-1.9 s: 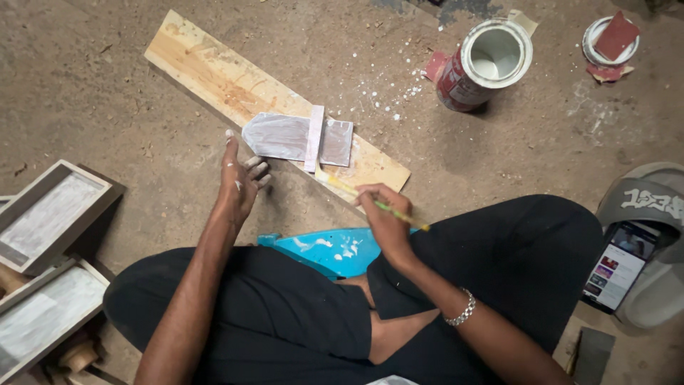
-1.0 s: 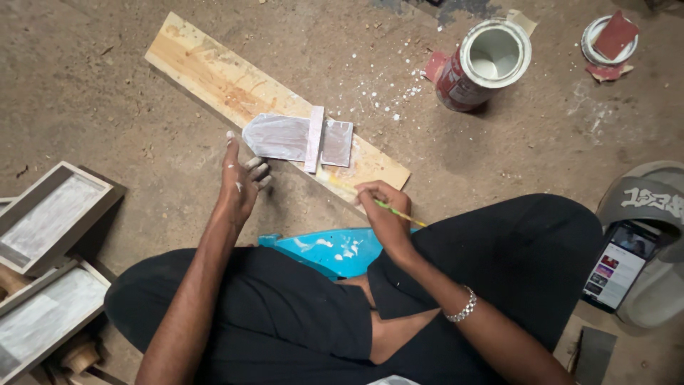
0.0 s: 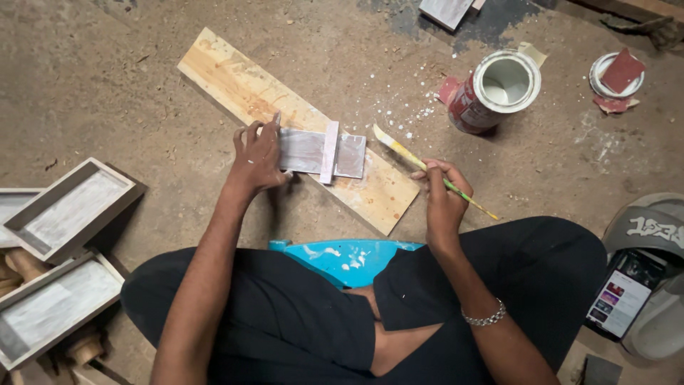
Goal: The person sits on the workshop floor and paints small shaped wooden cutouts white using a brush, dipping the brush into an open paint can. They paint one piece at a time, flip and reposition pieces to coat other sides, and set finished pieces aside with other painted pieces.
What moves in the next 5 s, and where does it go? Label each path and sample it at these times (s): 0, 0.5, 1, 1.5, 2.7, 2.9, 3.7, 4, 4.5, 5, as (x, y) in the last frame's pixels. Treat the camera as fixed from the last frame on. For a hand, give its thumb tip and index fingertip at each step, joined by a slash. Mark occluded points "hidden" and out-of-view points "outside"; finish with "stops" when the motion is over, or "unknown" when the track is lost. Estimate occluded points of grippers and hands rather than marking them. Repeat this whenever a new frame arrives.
yellow-green paintbrush: (433, 173) (443, 170) (577, 141) (528, 95) (381, 159) (368, 176) (370, 177) (370, 168) (386, 158) (375, 159)
white-painted pointed wooden cutout with crossbar: (315, 152) (317, 151) (337, 155) (339, 156) (326, 154) stops
left hand: (291, 176)/(278, 113) (335, 193)/(278, 160) (344, 143)/(360, 107) (313, 147)/(377, 131) (285, 189)/(266, 128) (285, 189)/(265, 129) (280, 133)/(263, 138) (275, 131)/(273, 142) (272, 129)/(265, 133) (271, 129)/(265, 130)
right hand: (433, 167)/(423, 163) (443, 160)/(435, 156) (581, 136)/(581, 126) (512, 94)/(516, 90) (384, 158)/(377, 151) (369, 172)/(361, 170) (372, 168)/(360, 173) (370, 158)/(361, 159) (382, 160)/(371, 161) (376, 158)/(368, 161)

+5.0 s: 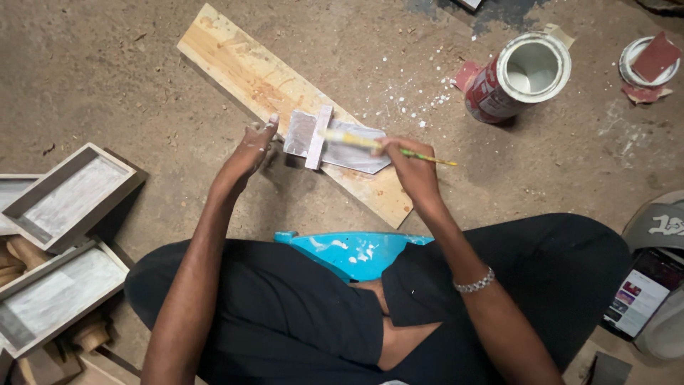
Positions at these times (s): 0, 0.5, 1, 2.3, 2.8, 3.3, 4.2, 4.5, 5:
yellow-green paintbrush: (387, 148) (379, 182) (382, 168) (360, 216) (376, 205) (404, 155) (387, 156) (367, 169) (356, 120)
left hand: (277, 114)/(270, 115) (278, 115)/(268, 121) (277, 114)/(258, 127) (273, 113)/(257, 124) (270, 115)/(260, 124) (268, 113)/(259, 122) (268, 114)/(259, 123) (270, 112)/(251, 120) (252, 98)/(229, 104)
right hand: (388, 147)/(379, 149) (379, 182)/(371, 179) (376, 168)/(372, 160) (358, 211)/(357, 199) (370, 205)/(368, 196) (400, 153)/(399, 144) (382, 152)/(380, 143) (364, 172)/(365, 162) (349, 122)/(346, 110)

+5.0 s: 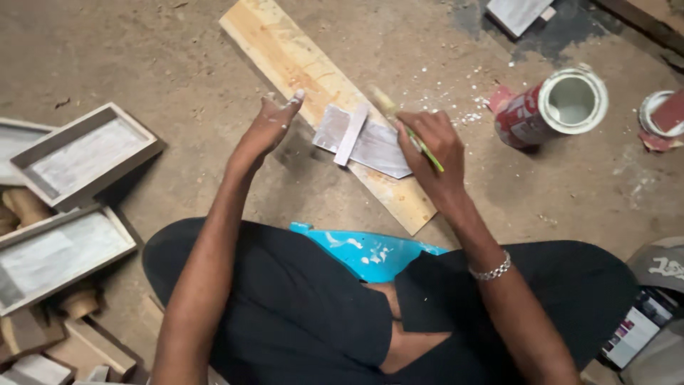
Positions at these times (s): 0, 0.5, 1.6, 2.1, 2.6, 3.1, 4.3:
yellow-green paintbrush: (408, 130) (405, 162) (340, 136) (342, 143) (341, 129) (346, 141) (427, 166)
left hand: (305, 93)/(273, 94) (325, 142)/(299, 93) (300, 144)/(281, 73) (288, 142)/(267, 76) (285, 139)/(259, 72) (285, 145)/(250, 76) (293, 157)/(263, 90)
right hand: (401, 131)/(401, 120) (393, 162)/(389, 154) (336, 142)/(346, 142) (337, 152)/(344, 150) (335, 135)/(341, 133) (338, 144)/(343, 143) (409, 158)/(408, 151)

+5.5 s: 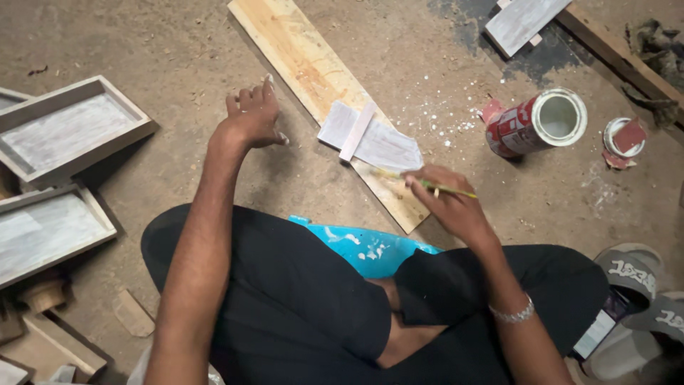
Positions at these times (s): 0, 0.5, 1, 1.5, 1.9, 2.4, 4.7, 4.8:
yellow-green paintbrush: (425, 184) (437, 184) (440, 190) (482, 192) (535, 186) (542, 185) (555, 213) (569, 177)
white-painted pointed wooden cutout with crossbar: (370, 140) (370, 140) (371, 140) (371, 144) (377, 146) (375, 114) outside outside
left hand: (289, 145)/(264, 74) (299, 151)/(295, 86) (324, 167)/(342, 108) (338, 167)/(385, 106) (359, 171)/(376, 101) (371, 135)/(372, 118) unknown
right hand: (409, 183)/(408, 176) (424, 184)/(422, 175) (435, 191)/(434, 183) (477, 187)/(480, 175) (532, 180)/(534, 168) (545, 181)/(545, 169) (575, 221)/(553, 218) (578, 187)/(565, 184)

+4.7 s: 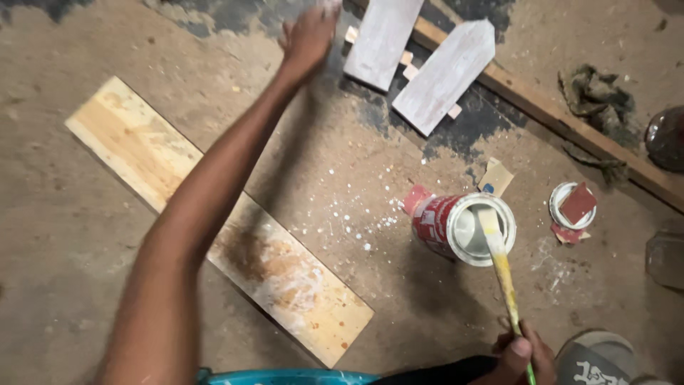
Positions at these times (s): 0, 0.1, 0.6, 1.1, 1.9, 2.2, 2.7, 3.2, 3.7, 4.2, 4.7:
yellow-green paintbrush: (510, 299) (512, 285) (424, 94) (435, 90) (438, 96) (454, 90) (456, 92) (391, 37) outside outside outside
right hand: (531, 314)/(509, 303) (521, 305)/(509, 291) (422, 98)/(429, 82) (433, 90)/(437, 77) (436, 90)/(437, 80) (443, 90)/(443, 79) (452, 90)/(446, 84) (391, 39)/(388, 31) (360, 6)/outside (363, 0)/outside (363, 3)/outside

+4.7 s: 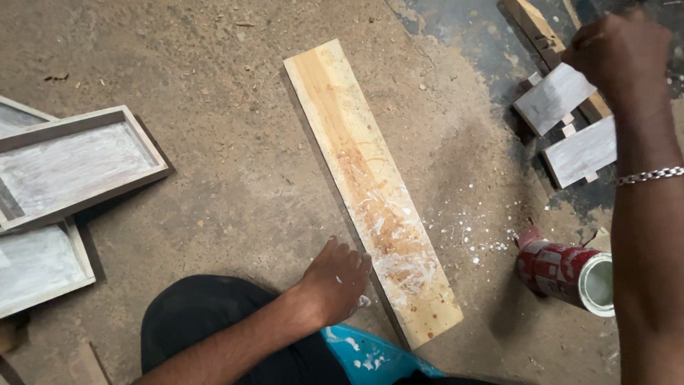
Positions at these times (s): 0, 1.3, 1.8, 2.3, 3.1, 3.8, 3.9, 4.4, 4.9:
yellow-green paintbrush: (582, 45) (517, 317) (494, 313) (475, 310) (529, 326) (540, 342) (546, 342) (551, 330) (552, 332)
unpainted brown pointed wooden cutout with crossbar: hidden outside outside outside (383, 223) (391, 233) stops
left hand: (363, 302)/(365, 259) (394, 90)/(407, 67) unknown
right hand: (564, 56)/(576, 44) (528, 321)/(526, 313) unknown

